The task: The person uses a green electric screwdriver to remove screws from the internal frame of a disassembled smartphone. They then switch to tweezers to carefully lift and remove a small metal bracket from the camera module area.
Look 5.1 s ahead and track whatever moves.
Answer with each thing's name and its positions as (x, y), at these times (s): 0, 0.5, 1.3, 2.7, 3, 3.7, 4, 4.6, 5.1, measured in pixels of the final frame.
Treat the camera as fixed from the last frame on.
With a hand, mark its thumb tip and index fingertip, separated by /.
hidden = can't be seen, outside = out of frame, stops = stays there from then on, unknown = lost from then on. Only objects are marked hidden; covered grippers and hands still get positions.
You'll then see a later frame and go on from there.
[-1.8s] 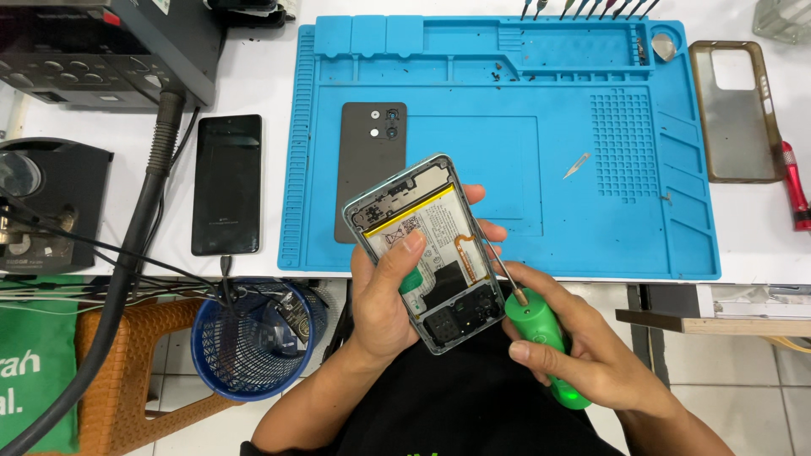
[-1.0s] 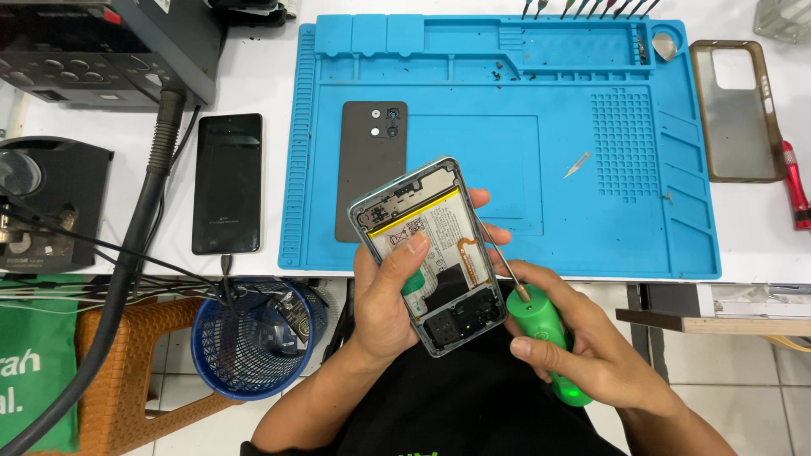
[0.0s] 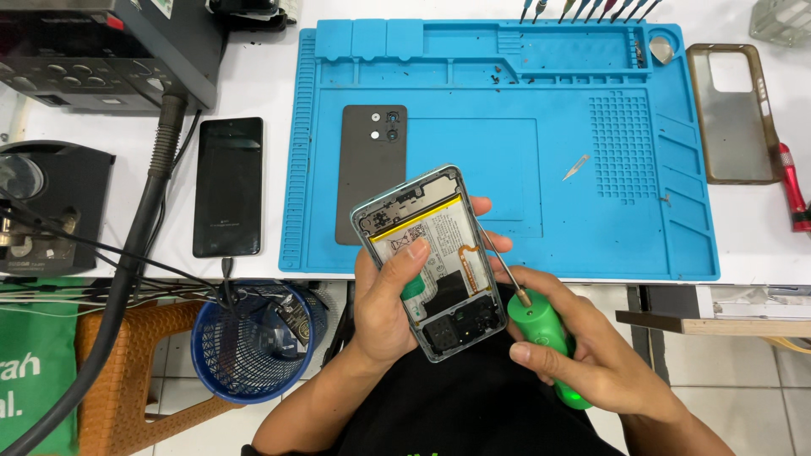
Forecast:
opened smartphone with exposed battery: (430, 263) (433, 265) (436, 268) (438, 272) (439, 273) stops
left hand: (424, 242)/(461, 196) (428, 246)/(468, 199) (433, 247)/(468, 198) (437, 254)/(476, 206) (437, 254)/(475, 207) (440, 252)/(477, 206) (444, 256)/(481, 211) (442, 255)/(479, 210) (445, 258)/(485, 215)

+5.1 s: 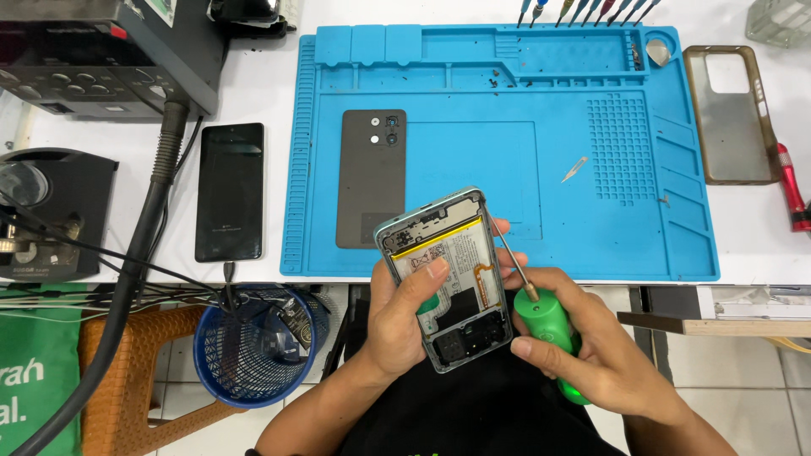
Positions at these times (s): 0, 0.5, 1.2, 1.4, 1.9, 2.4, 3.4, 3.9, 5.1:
opened smartphone with exposed battery: (444, 279) (445, 280) (440, 284) (437, 285) (430, 285) (435, 294) stops
green electric screwdriver: (550, 331) (550, 330) (543, 334) stops
left hand: (443, 262)/(483, 218) (447, 264)/(483, 218) (435, 263)/(472, 215) (435, 263)/(472, 216) (418, 264)/(447, 178) (427, 260)/(458, 192) stops
right hand: (514, 343)/(503, 283) (513, 339)/(505, 283) (508, 346)/(497, 273) (506, 348)/(495, 274) (503, 349)/(488, 274) (502, 348)/(491, 274) stops

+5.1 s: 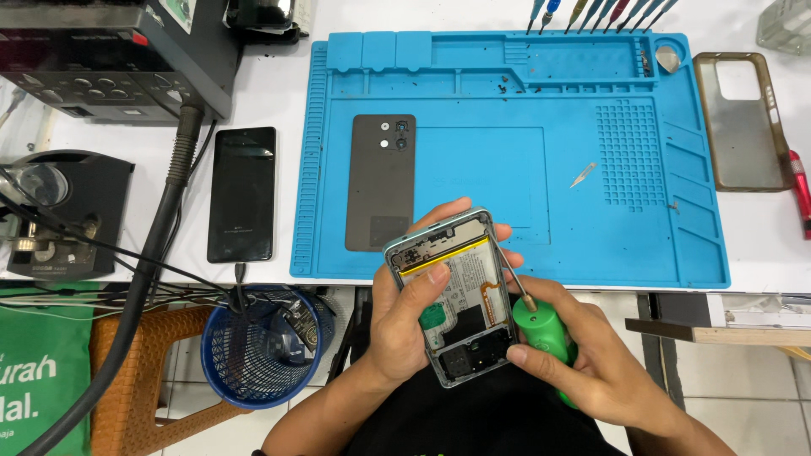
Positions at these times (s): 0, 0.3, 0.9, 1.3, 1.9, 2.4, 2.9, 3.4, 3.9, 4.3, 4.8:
green electric screwdriver: (546, 339) (546, 340) (544, 339) (544, 337) (546, 343) (547, 340) (546, 338) (546, 340) (547, 339) (544, 340) (561, 332)
right hand: (511, 351)/(503, 282) (512, 349)/(500, 282) (512, 347)/(502, 281) (509, 344)/(503, 280) (512, 357)/(503, 284) (511, 352)/(502, 286) (511, 348)/(501, 283) (512, 349)/(501, 281) (512, 350)/(501, 285) (509, 348)/(502, 288) (526, 345)/(520, 281)

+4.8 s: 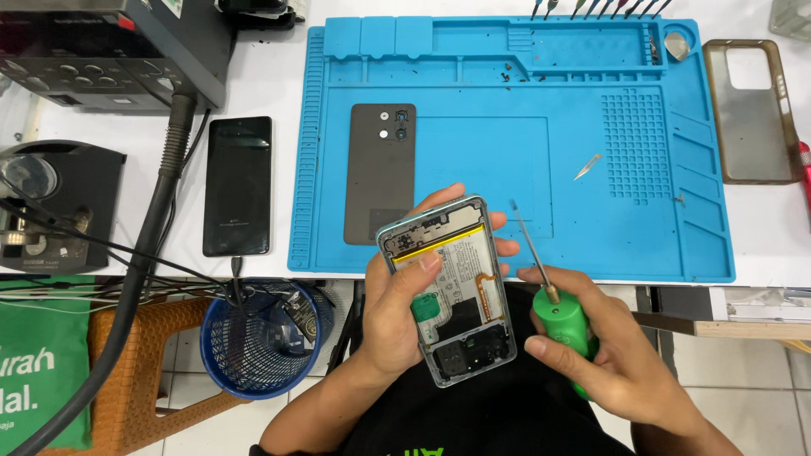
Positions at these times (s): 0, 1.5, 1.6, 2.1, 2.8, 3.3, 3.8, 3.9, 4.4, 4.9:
opened smartphone with exposed battery: (446, 290) (460, 313) (458, 313) (459, 314) (456, 298) (514, 229) (543, 241) (489, 175) (500, 185) (497, 192)
green electric screwdriver: (564, 329) (658, 260) (661, 266) (657, 274) (642, 294) (647, 276) (695, 239) (724, 240) (682, 278) (646, 281)
left hand: (438, 257)/(462, 189) (464, 272)/(502, 216) (463, 270)/(501, 215) (465, 272)/(502, 217) (458, 250)/(485, 194) (437, 190)/(441, 140) (501, 261)/(508, 229) (479, 216)/(469, 172) (496, 221)/(462, 158) (493, 235)/(459, 175)
right hand: (528, 342)/(522, 277) (654, 279)/(612, 228) (652, 285)/(613, 230) (653, 294)/(608, 238) (588, 302)/(603, 244) (606, 259)/(614, 222) (703, 180)/(674, 173) (736, 187)/(714, 171) (673, 249)/(653, 212) (631, 254)/(611, 223)

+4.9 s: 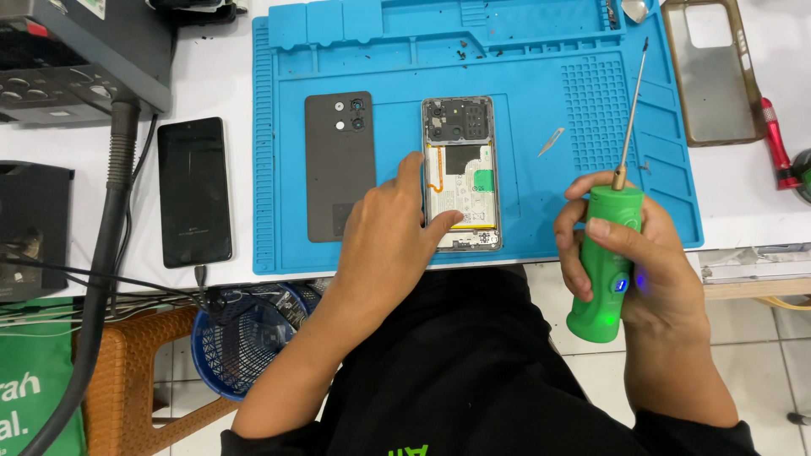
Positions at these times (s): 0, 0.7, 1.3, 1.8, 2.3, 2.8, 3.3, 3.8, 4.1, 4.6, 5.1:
green electric screwdriver: (608, 253) (549, 286) (510, 317) (497, 331) (533, 294) (577, 248) (575, 243) (569, 242) stops
left hand: (459, 218)/(421, 159) (411, 193)/(401, 146) (433, 195)/(434, 198) (411, 215)/(412, 224) (297, 180)/(309, 192) (442, 52)/(454, 54) (554, 22)/(559, 46) (563, 55)/(557, 69) (545, 53)/(543, 68) (539, 36)/(540, 63) (564, 60)/(557, 66)
right hand: (591, 227)/(572, 197) (514, 284)/(501, 253) (466, 333)/(456, 296) (460, 358)/(450, 316) (485, 302)/(482, 272) (549, 222)/(536, 198) (546, 224)/(533, 200) (533, 225)/(524, 204) stops

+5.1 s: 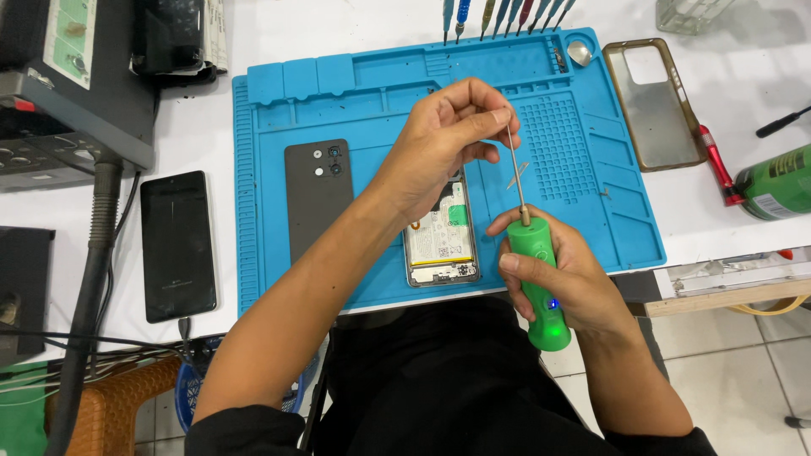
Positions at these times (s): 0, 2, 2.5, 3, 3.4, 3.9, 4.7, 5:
green electric screwdriver: (536, 272) (599, 198) stops
slim silver precision screwdriver: hidden hidden hidden hidden (500, 120) (479, 130) (473, 152) (466, 160)
left hand: (508, 114)/(503, 119) (245, 221)/(249, 209) (274, 219)/(282, 211) (273, 220)/(281, 214) (426, 269)/(407, 228) (434, 280)/(407, 233) stops
right hand: (499, 259)/(491, 237) (579, 53)/(597, 25) (567, 31)/(558, 37) unknown

